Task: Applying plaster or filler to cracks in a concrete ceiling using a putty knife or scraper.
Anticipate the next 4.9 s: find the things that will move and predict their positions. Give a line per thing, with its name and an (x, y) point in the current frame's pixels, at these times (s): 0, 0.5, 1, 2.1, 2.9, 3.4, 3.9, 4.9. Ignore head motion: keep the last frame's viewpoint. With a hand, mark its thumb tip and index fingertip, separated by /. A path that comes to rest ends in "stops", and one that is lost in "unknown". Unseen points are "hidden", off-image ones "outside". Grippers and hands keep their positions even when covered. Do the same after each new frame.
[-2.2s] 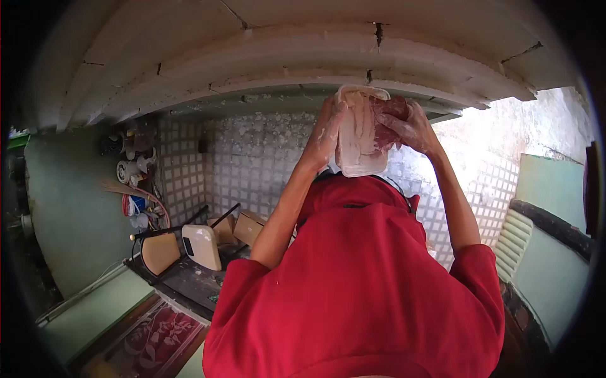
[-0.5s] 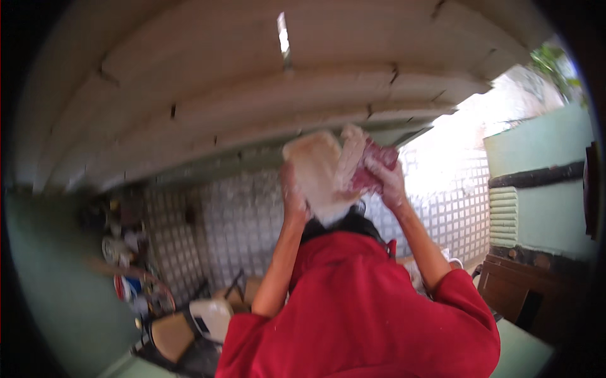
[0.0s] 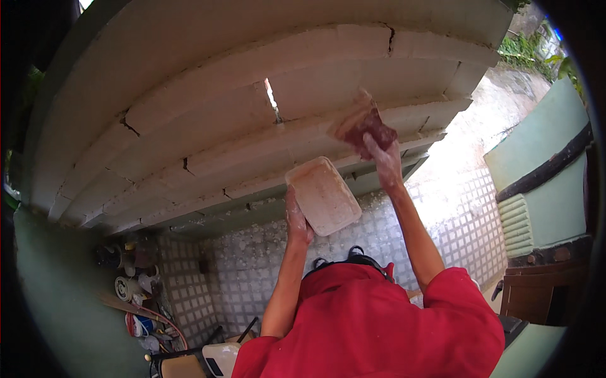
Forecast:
white rectangular plastic tub: (323, 196) (313, 212) (295, 226) (294, 231) (289, 228) (287, 226) (278, 231) (284, 231)
red plastic putty scraper: (363, 128) (345, 81) (334, 97) (306, 110) (368, 80) (335, 81) (280, 95) (349, 113)
left hand: (289, 188)/(305, 181) (279, 206)/(295, 197) (263, 222)/(277, 212) (260, 229)/(274, 218) unknown
right hand: (364, 138)/(360, 132) (349, 103)/(349, 81) (339, 115)/(331, 97) (310, 123)/(302, 105) (369, 85)/(370, 78) (339, 96)/(332, 76) (290, 110)/(280, 92) (344, 122)/(340, 103)

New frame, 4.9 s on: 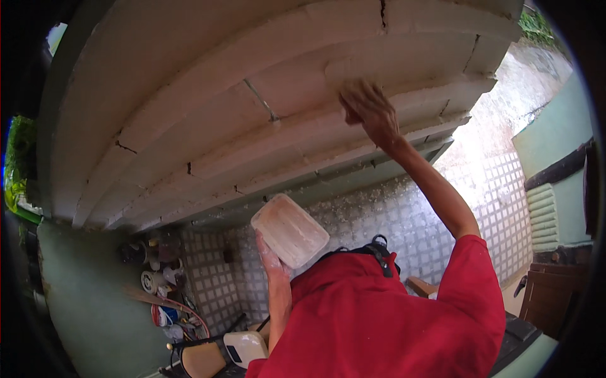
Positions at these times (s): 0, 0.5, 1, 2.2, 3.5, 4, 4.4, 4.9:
white rectangular plastic tub: (290, 231) (295, 234) hidden (269, 250) (276, 234) (276, 234) (269, 239) (268, 240)
red plastic putty scraper: (354, 100) (329, 105) (322, 112) (283, 91) (369, 81) (384, 71) (332, 81) (354, 69)
right hand: (349, 110)/(342, 89) (326, 117)/(317, 98) (319, 121)/(309, 104) (299, 104)/(275, 89) (373, 96)/(371, 83) (381, 81)/(381, 71) (335, 96)/(329, 80) (356, 88)/(354, 76)

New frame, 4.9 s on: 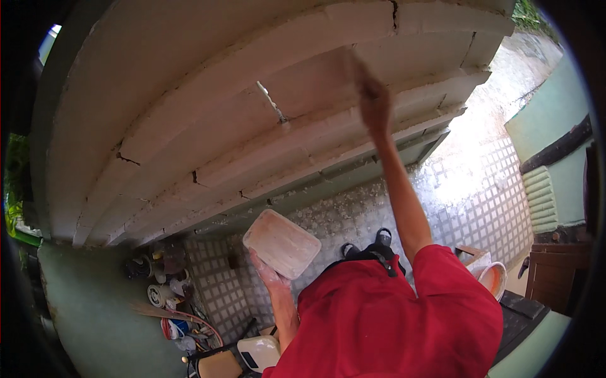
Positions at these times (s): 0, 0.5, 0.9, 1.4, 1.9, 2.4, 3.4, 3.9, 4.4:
white rectangular plastic tub: (282, 244) (283, 249) (279, 255) (282, 267) (283, 264) (289, 260) (299, 244) (300, 237) (293, 239)
red plastic putty scraper: (358, 70) (333, 75) (280, 98) (321, 82) (291, 117) (370, 105) (379, 85) (340, 95) (332, 101)
left hand: (250, 249)/(262, 233) (251, 254)/(261, 238) (249, 262)/(257, 245) (250, 276)/(260, 258) (250, 274)/(260, 254) (258, 268)/(268, 249) (266, 251)/(274, 233) (267, 249)/(274, 231) (260, 249)/(267, 232)
right hand: (361, 88)/(359, 77) (339, 87)/(333, 66) (287, 112)/(276, 91) (327, 101)/(315, 78) (301, 122)/(285, 109) (374, 101)/(368, 99) (368, 81)/(366, 79) (330, 91)/(327, 87) (320, 96)/(317, 95)

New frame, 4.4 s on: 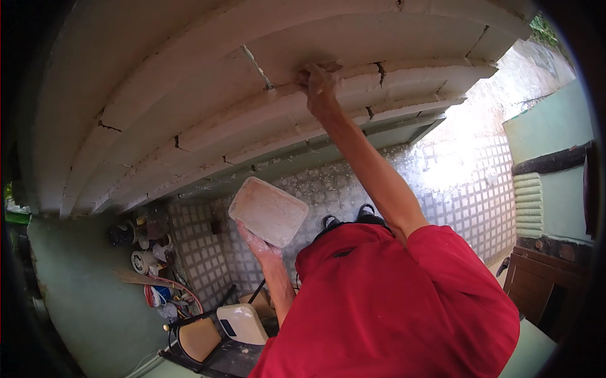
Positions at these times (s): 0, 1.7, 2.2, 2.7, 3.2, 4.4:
white rectangular plastic tub: (269, 213) (244, 223) (244, 220) (244, 218) (249, 214) (272, 206)
red plastic putty scraper: (316, 75) (278, 78) (368, 53) (304, 70) (337, 65) (283, 69)
left hand: (235, 222)/(244, 205) (216, 227)/(226, 211) (214, 226)/(225, 210) (213, 224)/(223, 209) (215, 221)/(226, 205) (237, 214)/(248, 200)
right hand: (304, 69)/(300, 68) (273, 89)/(274, 83) (369, 66)/(368, 55) (312, 86)/(305, 68) (336, 77)/(333, 69) (303, 81)/(288, 62)

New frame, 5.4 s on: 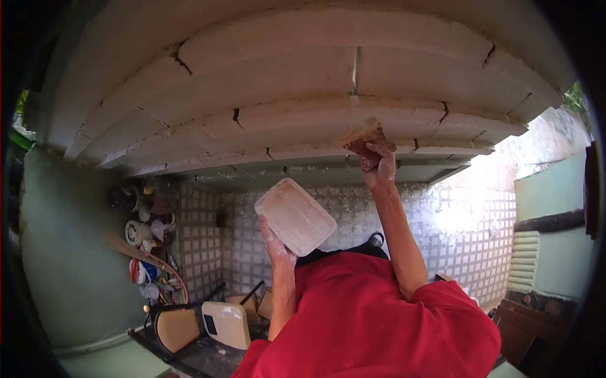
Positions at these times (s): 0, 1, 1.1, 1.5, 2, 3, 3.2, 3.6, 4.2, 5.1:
white rectangular plastic tub: (295, 217) (238, 219) (236, 218) (242, 221) (236, 229) (214, 230) (211, 227) (213, 225) (223, 218) (227, 215)
red plastic putty scraper: (366, 140) (334, 99) (334, 85) (330, 102) (330, 103) (302, 71) (309, 71) (294, 77) (328, 109) (320, 86)
left hand: (261, 218)/(274, 205) (208, 215)/(225, 204) (206, 214)/(223, 203) (210, 218)/(227, 205) (205, 228)/(220, 214) (185, 228)/(200, 214) (182, 226)/(197, 214) (184, 224)/(199, 211) (193, 216)/(209, 204) (198, 210)/(213, 198)
right hand: (371, 145)/(372, 130) (331, 110)/(322, 89) (329, 98)/(321, 76) (324, 110)/(318, 93) (326, 113)/(320, 95) (308, 81)/(303, 64) (314, 85)/(311, 61) (296, 95)/(293, 84) (330, 103)/(324, 101) (321, 84)/(317, 81)

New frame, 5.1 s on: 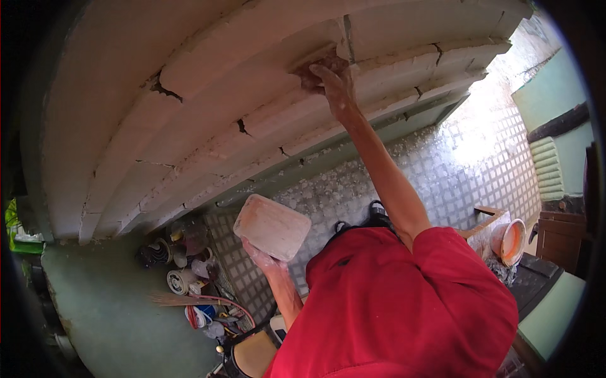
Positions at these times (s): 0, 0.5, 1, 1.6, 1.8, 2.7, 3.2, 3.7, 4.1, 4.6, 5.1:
white rectangular plastic tub: (272, 228) (271, 232) (272, 223) (277, 220) (275, 223) (270, 222) (279, 232) (282, 243) (257, 251) (271, 259) (276, 257)
red plastic putty scraper: (319, 66) (333, 59) (314, 65) (314, 72) (349, 55) (334, 58) (302, 83) (300, 99) (297, 59) (334, 71) (306, 78)
left hand: (241, 235)/(250, 217) (238, 239)/(245, 220) (241, 233)/(248, 214) (241, 233)/(250, 213) (245, 232)/(252, 213) (239, 233)/(248, 214) (247, 242)/(256, 224) (251, 253)/(259, 234) (228, 262)/(238, 242) (241, 268)/(252, 247) (246, 267)/(257, 247)
right hand: (319, 64)/(314, 63) (331, 76)/(328, 59) (312, 84)/(309, 64) (327, 82)/(315, 61) (349, 74)/(344, 53) (331, 69)/(321, 50) (306, 93)/(298, 78) (300, 90)/(293, 87) (292, 48)/(284, 51) (324, 82)/(314, 68) (305, 90)/(288, 75)

